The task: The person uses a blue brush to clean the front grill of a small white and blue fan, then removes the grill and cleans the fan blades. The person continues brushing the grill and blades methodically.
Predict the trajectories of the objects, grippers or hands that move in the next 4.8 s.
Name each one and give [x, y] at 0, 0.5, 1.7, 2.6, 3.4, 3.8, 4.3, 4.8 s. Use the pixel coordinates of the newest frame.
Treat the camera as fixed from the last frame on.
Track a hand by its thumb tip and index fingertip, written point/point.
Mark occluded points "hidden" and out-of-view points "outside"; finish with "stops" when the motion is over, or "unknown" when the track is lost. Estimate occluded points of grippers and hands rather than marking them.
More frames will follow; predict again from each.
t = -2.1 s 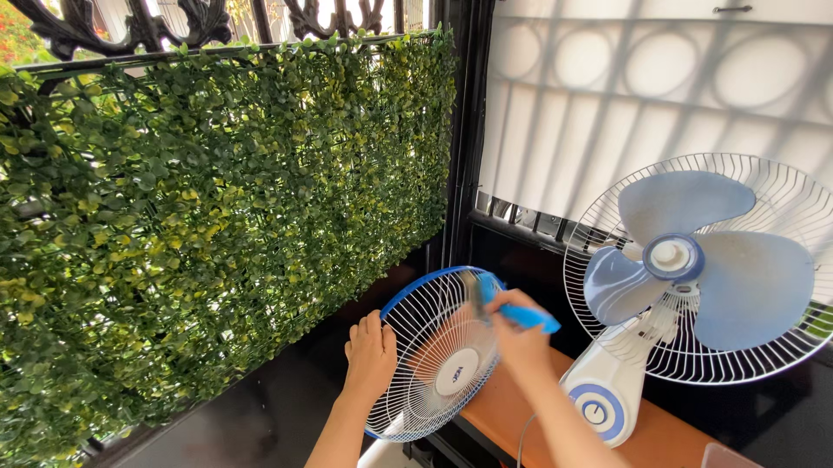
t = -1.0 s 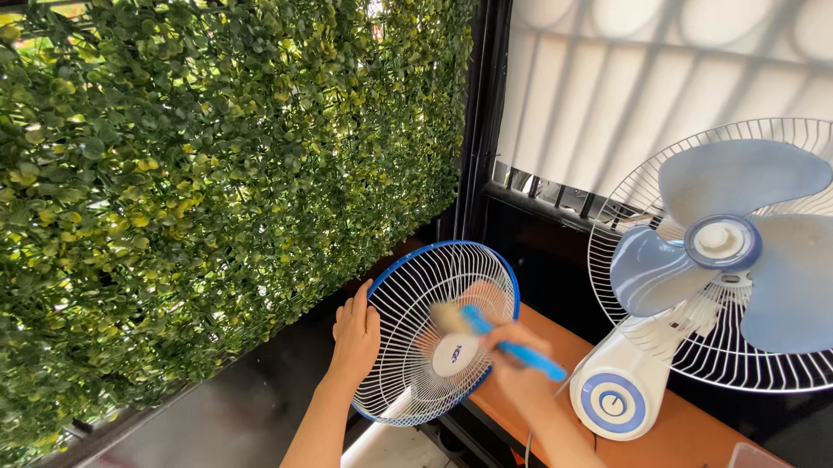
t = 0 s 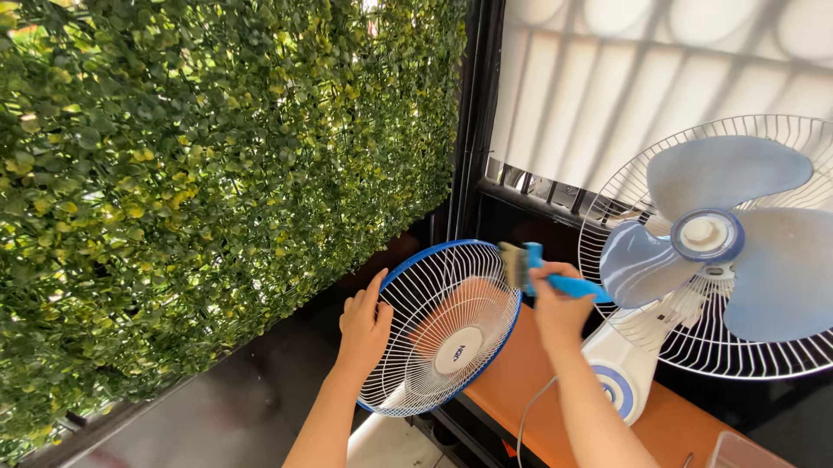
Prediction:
blue-handled paintbrush: [547, 276] [509, 282] [483, 313] [645, 371] [518, 285] [571, 283] [576, 358] [597, 302]
white wire front fan grill: [437, 330] [451, 331] [445, 339] [461, 359] [446, 351] [469, 341] [492, 310] [525, 279]
blue plastic rim ring: [436, 328] [448, 328] [444, 336] [449, 369] [442, 366] [442, 391] [421, 349] [418, 394]
left hand: [385, 305]/[385, 272] [406, 305]/[406, 270] [395, 311]/[395, 273] [395, 340]/[397, 298] [386, 331]/[389, 294] [321, 340]/[320, 304] [303, 409]/[285, 378] [308, 443]/[297, 411]
right hand: [532, 270]/[538, 271] [501, 290]/[499, 287] [485, 323]/[482, 318] [644, 353]/[651, 352] [516, 300]/[515, 285] [562, 296]/[567, 289] [558, 347]/[561, 342] [579, 276]/[584, 283]

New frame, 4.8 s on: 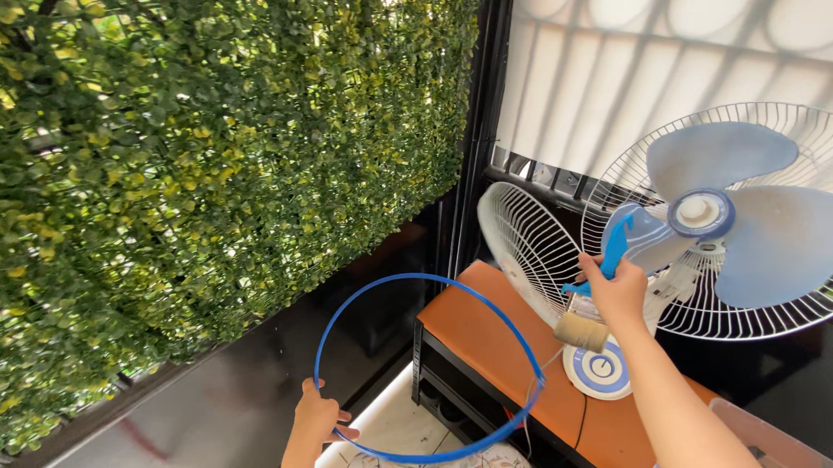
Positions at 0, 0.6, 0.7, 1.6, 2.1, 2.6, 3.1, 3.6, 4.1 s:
blue-handled paintbrush: [599, 281] [641, 305] [640, 312] [577, 367] [632, 383] [531, 408] [515, 389] [498, 383] [478, 324]
white wire front fan grill: [531, 260] [545, 241] [546, 246] [476, 322] [463, 368] [458, 354] [457, 344] [454, 315] [479, 311]
blue plastic rim ring: [429, 368] [457, 330] [473, 330] [493, 321] stops
left hand: [329, 408]/[318, 381] [416, 368]/[385, 354] [438, 367]/[404, 353] [429, 290]/[390, 305] [432, 379]/[382, 356] [411, 416]/[365, 368] [403, 392]/[366, 337] [412, 350]/[381, 297] [414, 298]/[413, 251]
right hand: [582, 257]/[587, 264] [642, 274]/[641, 275] [642, 281]/[641, 282] [558, 343]/[562, 344] [689, 366]/[627, 344] [558, 371]/[522, 390] [531, 386]/[524, 379] [519, 402]/[515, 386] [496, 344]/[498, 325]

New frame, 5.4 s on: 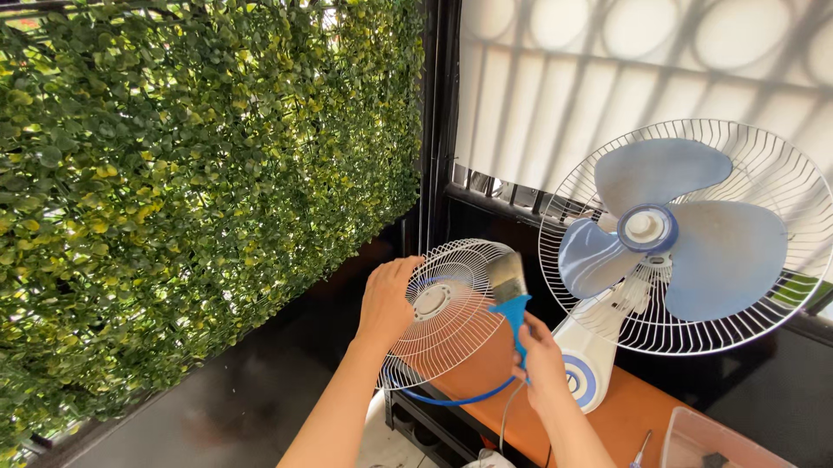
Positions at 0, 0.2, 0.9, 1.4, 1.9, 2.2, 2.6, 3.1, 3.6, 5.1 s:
blue-handled paintbrush: [513, 312] [507, 297] [501, 314] [487, 285] [480, 302] [410, 315] [472, 291] [465, 289] [479, 299] [450, 281]
white wire front fan grill: [444, 312] [439, 312] [436, 309] [433, 307] [427, 304] [428, 303] [429, 303] [429, 302] [427, 306] [425, 308]
left hand: [402, 294]/[420, 258] [420, 294]/[434, 260] [391, 272]/[398, 257] [398, 277]/[407, 266] [377, 273]/[386, 266] [383, 270]/[388, 265] [386, 265]/[391, 262] stops
right hand: [520, 325]/[516, 312] [514, 306]/[511, 295] [508, 330]/[505, 322] [495, 300]/[493, 292] [487, 317]/[489, 305] [424, 330]/[424, 322] [480, 308]/[481, 298] [465, 308]/[465, 303] [483, 315]/[487, 309] [452, 294]/[454, 294]

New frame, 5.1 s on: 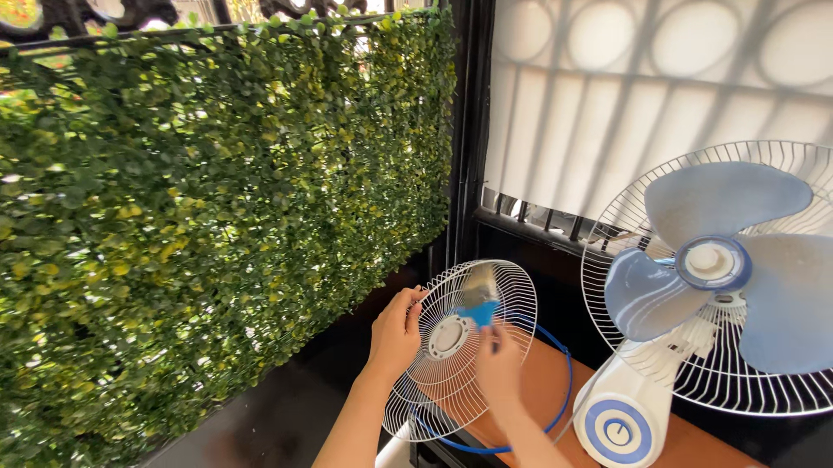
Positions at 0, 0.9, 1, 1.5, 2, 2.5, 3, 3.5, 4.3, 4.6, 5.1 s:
blue-handled paintbrush: [482, 313] [504, 380] [500, 374] [508, 370] [509, 347] [505, 309] [498, 301] [507, 359] [503, 352] [475, 379] [468, 381]
white wire front fan grill: [457, 347] [460, 336] [460, 335] [464, 336] [465, 333] [462, 331] [465, 332] [461, 331] [467, 333] [473, 336] [472, 344]
left hand: [418, 303]/[422, 294] [420, 299]/[423, 293] [421, 297]/[424, 291] [429, 296]/[434, 287] [433, 295]/[439, 285] [431, 294]/[437, 282] [436, 294]/[441, 282] [425, 296]/[430, 285] [422, 303]/[430, 293] [434, 307]/[442, 295] [439, 314]/[447, 303]
right hand: [484, 328]/[486, 327] [508, 381]/[499, 392] [508, 379]/[498, 389] [511, 373]/[502, 387] [513, 354]/[504, 367] [504, 321]/[498, 328] [500, 318]/[489, 325] [511, 369]/[514, 364] [510, 373]/[508, 358] [492, 394]/[486, 372] [486, 407]/[475, 382]

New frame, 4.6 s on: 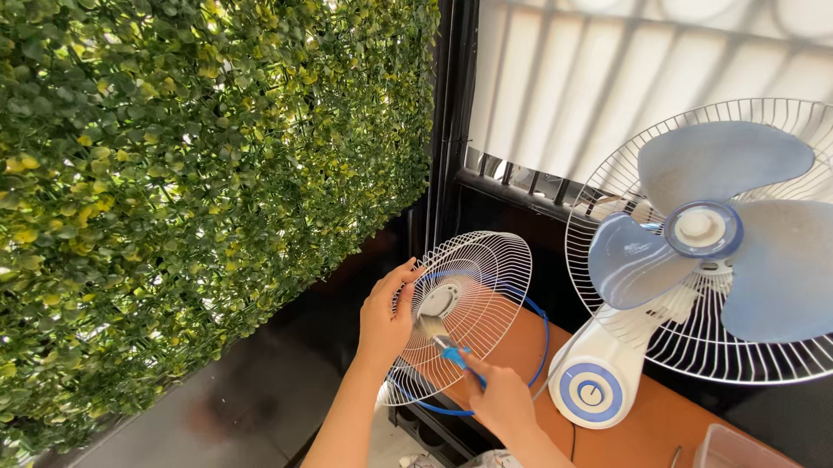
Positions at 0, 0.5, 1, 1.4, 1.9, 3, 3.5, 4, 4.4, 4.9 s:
blue-handled paintbrush: [453, 354] [445, 356] [418, 357] [416, 358] [410, 371] [405, 392] [376, 385] [491, 354] [467, 360] [493, 344]
white wire front fan grill: [450, 312] [450, 320] [442, 322] [432, 322] [434, 319] [427, 326] [445, 326] [455, 324] [446, 319] [441, 314]
left hand: [410, 282]/[418, 269] [415, 289]/[423, 278] [406, 296]/[413, 281] [389, 300]/[395, 291] [387, 300]/[395, 292] [365, 314]/[372, 314] [370, 308]/[380, 303] [384, 299]/[392, 297] [384, 299]/[392, 291] [379, 291]/[388, 279]
right hand: [470, 368]/[464, 346] [463, 382]/[453, 357] [423, 379]/[426, 366] [425, 369]/[420, 377] [420, 380]/[417, 383] [418, 401]/[412, 409] [392, 391]/[385, 404] [500, 369]/[507, 363] [471, 375]/[477, 375] [498, 363]/[499, 363]

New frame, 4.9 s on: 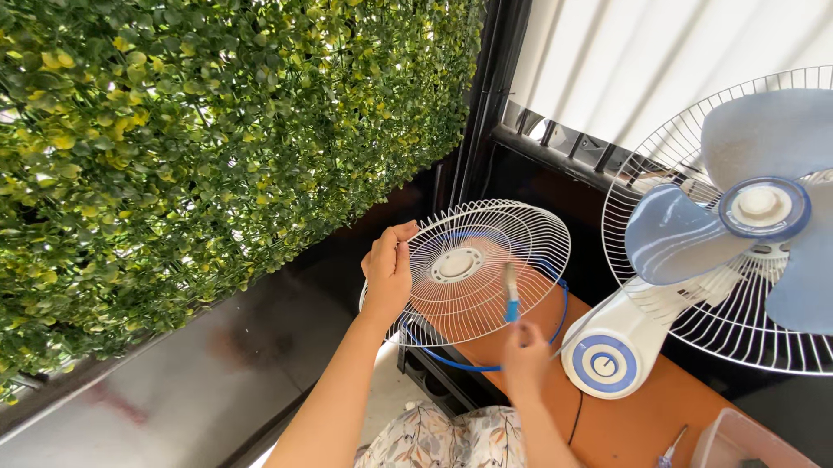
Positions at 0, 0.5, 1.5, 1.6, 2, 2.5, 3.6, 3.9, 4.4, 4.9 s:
blue-handled paintbrush: [512, 309] [497, 328] [544, 319] [545, 320] [555, 295] [529, 289] [523, 290] [498, 337] [505, 325] [516, 312]
white wire front fan grill: [466, 272] [473, 271] [484, 273] [482, 272] [484, 273] [479, 267] [477, 269] [478, 274] [474, 277] [471, 276]
left hand: [405, 242]/[415, 230] [411, 246]/[422, 231] [424, 243]/[434, 233] [427, 241]/[437, 231] [437, 238]/[448, 228] [426, 228]/[436, 220] [424, 235]/[434, 224] [412, 242]/[421, 234] [410, 248]/[419, 238] [404, 252]/[412, 242]
right hand: [515, 328]/[516, 328] [507, 336]/[509, 336] [550, 337]/[553, 335] [551, 336]/[555, 335] [554, 310]/[560, 305] [534, 308]/[537, 309] [529, 310]/[534, 299] [505, 347]/[511, 338] [508, 335]/[513, 334] [524, 327]/[527, 327]

